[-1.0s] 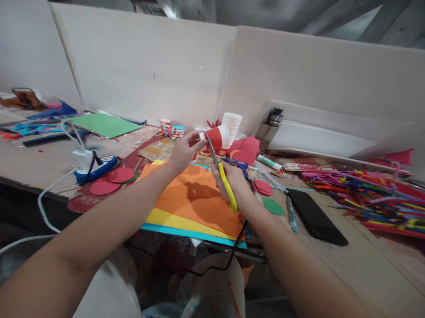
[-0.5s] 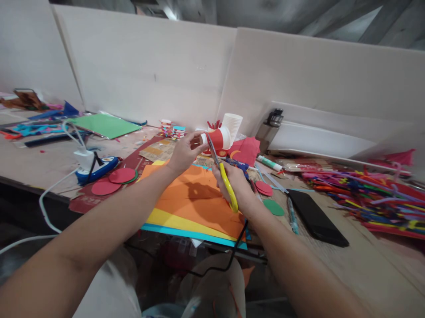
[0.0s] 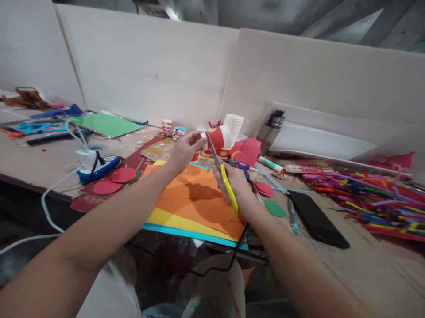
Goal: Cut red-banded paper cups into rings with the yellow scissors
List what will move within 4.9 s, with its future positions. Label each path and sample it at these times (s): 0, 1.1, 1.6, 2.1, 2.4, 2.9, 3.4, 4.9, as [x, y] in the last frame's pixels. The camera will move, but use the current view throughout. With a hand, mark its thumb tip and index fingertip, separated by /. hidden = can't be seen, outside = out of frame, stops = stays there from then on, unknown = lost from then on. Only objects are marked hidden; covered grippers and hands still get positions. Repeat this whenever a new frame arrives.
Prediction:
yellow-handled scissors: [220, 168] hidden [224, 167] [231, 160] [225, 162] stops
red-banded paper cup: [219, 138] [222, 137] [224, 148] hidden hidden hidden hidden hidden
round white paper cup base: [204, 138] [207, 138] [211, 143] [206, 141] [210, 141] [211, 143] [206, 138] [202, 139]
left hand: [207, 138]/[207, 133] [212, 144]/[209, 132] [215, 150]/[211, 136] [202, 134]/[206, 134] [207, 141]/[208, 131] [210, 141]/[212, 136] [199, 128]/[208, 134] [190, 124]/[204, 137]

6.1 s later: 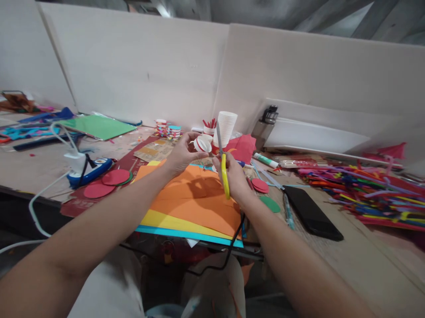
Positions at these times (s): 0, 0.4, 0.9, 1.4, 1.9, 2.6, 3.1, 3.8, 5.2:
left hand: [210, 155]/[200, 138] [209, 152]/[200, 137] [211, 156]/[196, 136] [210, 155]/[197, 136] [205, 149]/[198, 133] [203, 149]/[206, 134] [199, 141]/[200, 133] [208, 156]/[193, 134] [204, 151]/[200, 134]

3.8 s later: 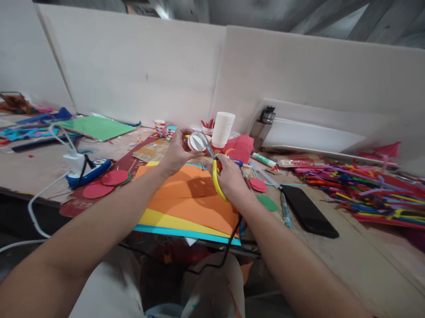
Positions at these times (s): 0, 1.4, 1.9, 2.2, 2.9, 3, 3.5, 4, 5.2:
round white paper cup base: [197, 142] [198, 140] [196, 136] [194, 134] [197, 136] [196, 135] [196, 139] [201, 150] [200, 144]
left hand: [206, 156]/[191, 134] [202, 151]/[198, 135] [196, 142]/[197, 134] [192, 137]/[194, 128] [191, 136]/[198, 137] [189, 133]/[198, 136] [188, 130]/[200, 136] [198, 139]/[208, 141] [193, 135]/[203, 140]
right hand: [209, 162]/[211, 162] [214, 162]/[216, 159] [216, 162]/[217, 161] [216, 163]/[216, 161] [216, 162]/[216, 160] [216, 163]/[216, 161] [211, 160]/[212, 160] [212, 158]/[215, 154] [215, 164]/[215, 156]

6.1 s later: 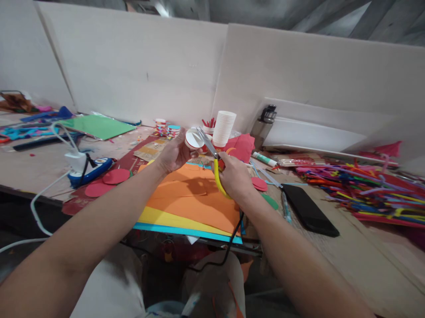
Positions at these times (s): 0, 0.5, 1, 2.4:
round white paper cup base: [195, 139] [196, 142] [194, 141] [189, 145]
left hand: [184, 123]/[200, 132] [187, 126]/[202, 137] [183, 124]/[199, 136] [183, 121]/[196, 149]

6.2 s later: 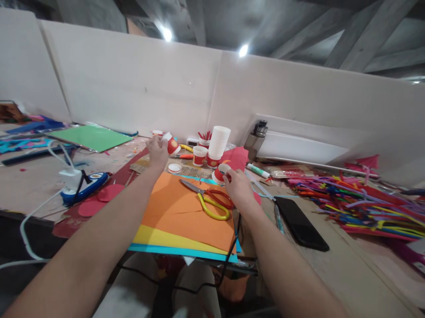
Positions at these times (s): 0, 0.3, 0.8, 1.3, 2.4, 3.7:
red-banded paper cup: [221, 174] [219, 174] [219, 173] [213, 170] [210, 174] hidden
red-banded paper cup: [174, 148] [178, 145] [180, 146] [185, 149] [146, 131] [196, 143]
right hand: [225, 176]/[224, 175] [222, 178]/[220, 173] [219, 178]/[225, 165] [218, 177]/[217, 177] [216, 178]/[216, 181] unknown

